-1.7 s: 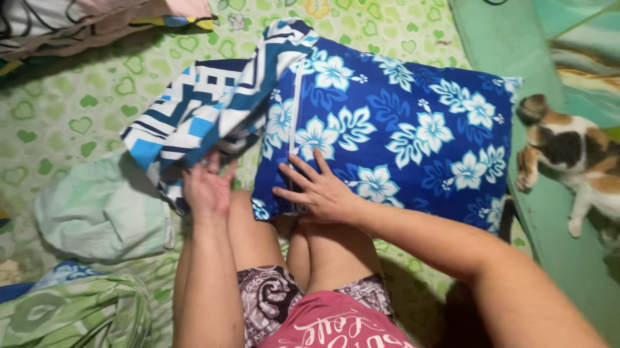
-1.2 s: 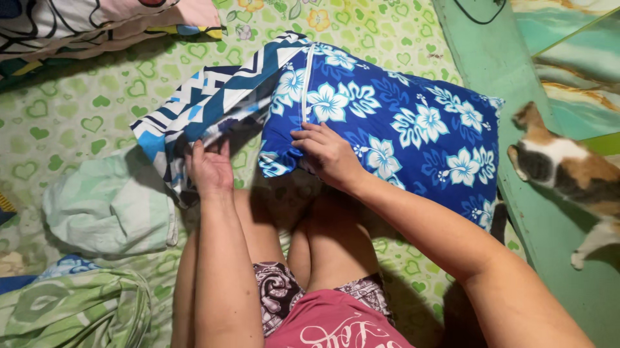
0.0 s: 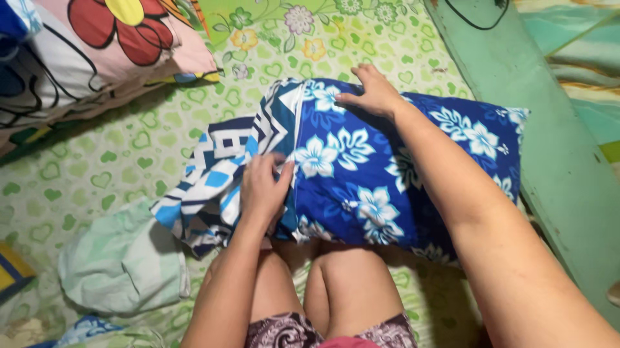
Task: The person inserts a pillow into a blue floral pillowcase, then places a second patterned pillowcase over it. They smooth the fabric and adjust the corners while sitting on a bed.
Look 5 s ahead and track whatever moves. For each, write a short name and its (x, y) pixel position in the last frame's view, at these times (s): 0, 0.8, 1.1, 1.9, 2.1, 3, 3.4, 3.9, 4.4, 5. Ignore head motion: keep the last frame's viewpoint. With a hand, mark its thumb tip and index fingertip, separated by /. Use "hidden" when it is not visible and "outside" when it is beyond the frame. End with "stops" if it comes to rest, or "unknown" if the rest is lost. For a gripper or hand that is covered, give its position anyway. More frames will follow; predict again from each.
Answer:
blue floral pillow: (402, 174) (413, 180) (455, 212) (400, 192) (406, 191) (426, 200) (400, 191) (384, 187) (385, 173) (421, 178)
blue and white zigzag pillowcase: (228, 179) (221, 164) (247, 157) (241, 165) (243, 167) (263, 158) (249, 185) (240, 175) (244, 155) (271, 150)
left hand: (295, 165)/(279, 160) (311, 67)/(305, 62) (383, 131)/(378, 131) (278, 208)/(269, 209) (281, 208)/(277, 211) (323, 231)/(320, 227) (318, 276)/(313, 268) (309, 158)/(284, 130) (319, 88)/(313, 88) (350, 116)/(348, 111)
right hand: (338, 100)/(352, 70) (341, 149)/(334, 117) (354, 153)/(362, 147) (316, 246)/(303, 207) (307, 226)/(289, 209) (332, 152)/(333, 144) (309, 250)/(300, 235) (328, 120)/(343, 100) (331, 114)/(336, 105) (346, 123)/(345, 116)

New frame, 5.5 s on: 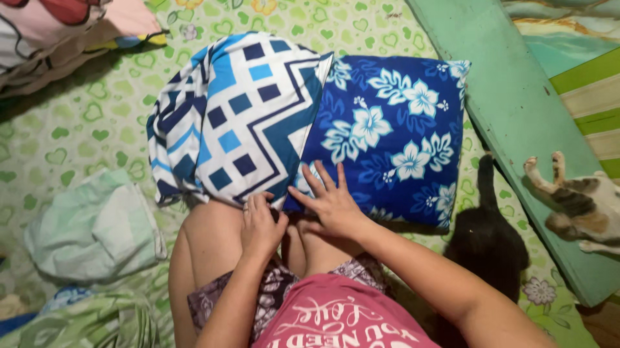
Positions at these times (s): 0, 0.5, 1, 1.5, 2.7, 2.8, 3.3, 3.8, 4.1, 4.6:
blue floral pillow: (383, 140) (382, 148) (377, 134) (376, 140) (374, 92) (379, 91) (357, 95) (375, 85) (374, 146) (362, 103)
blue and white zigzag pillowcase: (237, 121) (230, 121) (219, 130) (224, 137) (219, 109) (227, 106) (216, 114) (168, 120) (162, 122) (225, 105)
left hand: (283, 211)/(270, 196) (270, 199)/(268, 199) (298, 166)/(294, 163) (295, 210)/(293, 199) (315, 92)/(310, 94) (339, 103)/(334, 101) (286, 177)/(272, 173) (286, 142)/(284, 149) (294, 80)/(282, 50) (296, 130)/(276, 112)
right hand: (307, 226)/(290, 188) (303, 200)/(286, 188) (292, 143)/(287, 138) (349, 201)/(330, 181) (308, 149)/(304, 111) (311, 140)/(309, 112) (318, 179)/(307, 141) (362, 116)/(338, 95) (332, 66)/(326, 54) (307, 135)/(305, 106)

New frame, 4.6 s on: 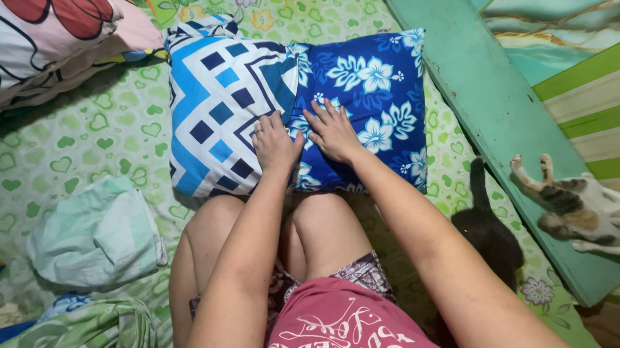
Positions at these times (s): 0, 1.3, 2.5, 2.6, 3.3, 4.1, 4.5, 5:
blue floral pillow: (360, 108) (368, 127) (361, 133) (367, 133) (366, 153) (366, 160) (374, 135) (363, 153)
blue and white zigzag pillowcase: (231, 111) (239, 89) (226, 101) (235, 110) (244, 98) (254, 97) (252, 96) (223, 111)
left hand: (298, 135)/(279, 117) (263, 177)/(247, 168) (301, 192)/(290, 186) (304, 209)/(287, 195) (325, 95)/(313, 81) (322, 146)/(313, 128) (276, 178)/(268, 173) (294, 198)/(279, 189)
right hand: (308, 139)/(306, 111) (299, 183)/(280, 162) (287, 174)/(285, 154) (296, 196)/(284, 182) (337, 83)/(353, 73) (346, 102)/(357, 79) (313, 201)/(306, 166) (299, 185)/(301, 172)

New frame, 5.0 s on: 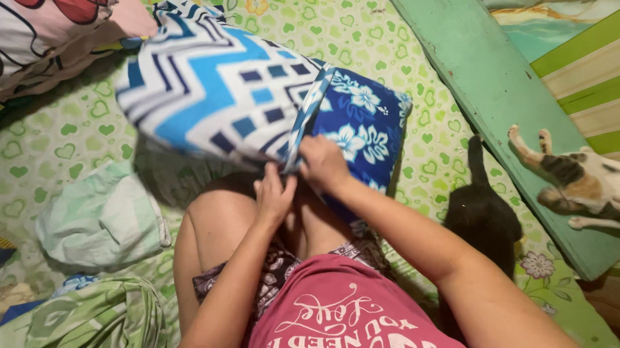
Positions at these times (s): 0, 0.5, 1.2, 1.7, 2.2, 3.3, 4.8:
blue floral pillow: (360, 130) (386, 163) (375, 112) (400, 119) (377, 120) (377, 145) (362, 171)
blue and white zigzag pillowcase: (223, 92) (180, 51) (246, 59) (272, 59) (261, 61) (271, 52) (272, 87)
left hand: (293, 177)/(278, 169) (310, 100)/(295, 90) (304, 98)/(299, 79) (372, 97)/(364, 102) (287, 157)/(271, 147) (353, 113)/(344, 98) (268, 191)/(261, 182)
right hand: (299, 163)/(300, 151) (377, 119)/(352, 93) (330, 163)/(336, 108) (335, 143)/(337, 129) (317, 176)/(324, 139) (386, 75)/(404, 66) (311, 237)/(313, 180)

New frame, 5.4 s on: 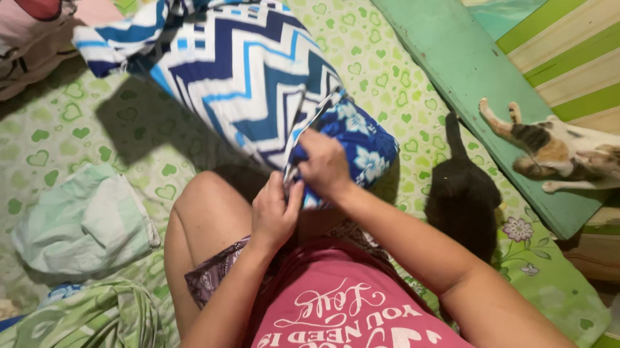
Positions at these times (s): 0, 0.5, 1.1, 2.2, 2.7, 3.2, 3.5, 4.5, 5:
blue floral pillow: (351, 150) (346, 158) (361, 127) (323, 133) (341, 133) (337, 161) (331, 163) (317, 191) (317, 198)
blue and white zigzag pillowcase: (237, 77) (242, 77) (242, 45) (227, 73) (229, 92) (229, 84) (227, 85) (256, 96) (251, 104)
left hand: (298, 183)/(289, 185) (297, 181)/(285, 147) (376, 15)/(368, 19) (251, 157)/(243, 159) (293, 201)/(279, 198) (299, 148)/(288, 123) (310, 107)/(311, 89) (248, 197)/(244, 199) (240, 219)/(230, 216)
right hand: (305, 159)/(299, 143) (359, 92)/(373, 82) (378, 54)/(383, 35) (289, 188)/(265, 171) (287, 202)/(277, 184) (354, 100)/(358, 111) (353, 109)/(345, 109) (394, 132)/(396, 128) (394, 150)/(396, 143)

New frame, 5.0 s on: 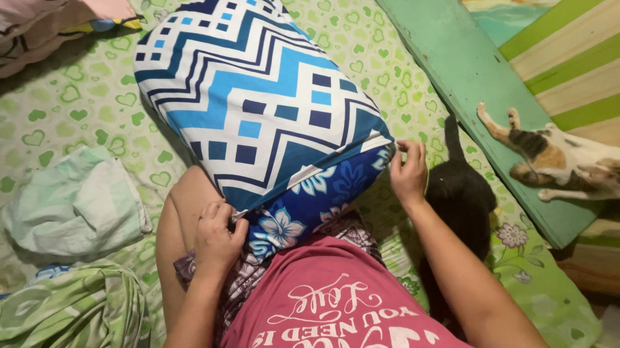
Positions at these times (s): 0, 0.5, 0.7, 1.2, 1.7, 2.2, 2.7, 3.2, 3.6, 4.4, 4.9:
blue floral pillow: (320, 198) (335, 157) (332, 133) (308, 182) (344, 153) (331, 188) (321, 201) (312, 213) (341, 176) (402, 100) (388, 121)
blue and white zigzag pillowcase: (257, 102) (246, 84) (213, 92) (219, 107) (225, 107) (249, 103) (250, 114) (256, 106) (267, 56) (259, 89) (249, 94)
left hand: (242, 217)/(232, 214) (217, 171)/(218, 180) (241, 199)/(236, 209) (279, 210)/(265, 199) (335, 177)/(325, 120) (323, 177)/(322, 151) (336, 208)/(344, 206) (285, 205)/(268, 174) (327, 173)/(306, 129) (247, 138)/(229, 129) (271, 124)/(266, 126)
right hand: (396, 152)/(399, 145) (276, 180)/(270, 175) (263, 180)/(263, 167) (327, 151)/(325, 135) (374, 117)/(366, 111) (380, 165)/(377, 155) (301, 141)/(300, 132) (349, 135)/(360, 124) (351, 56)/(345, 28) (355, 160)/(370, 150) (325, 141)/(337, 115)

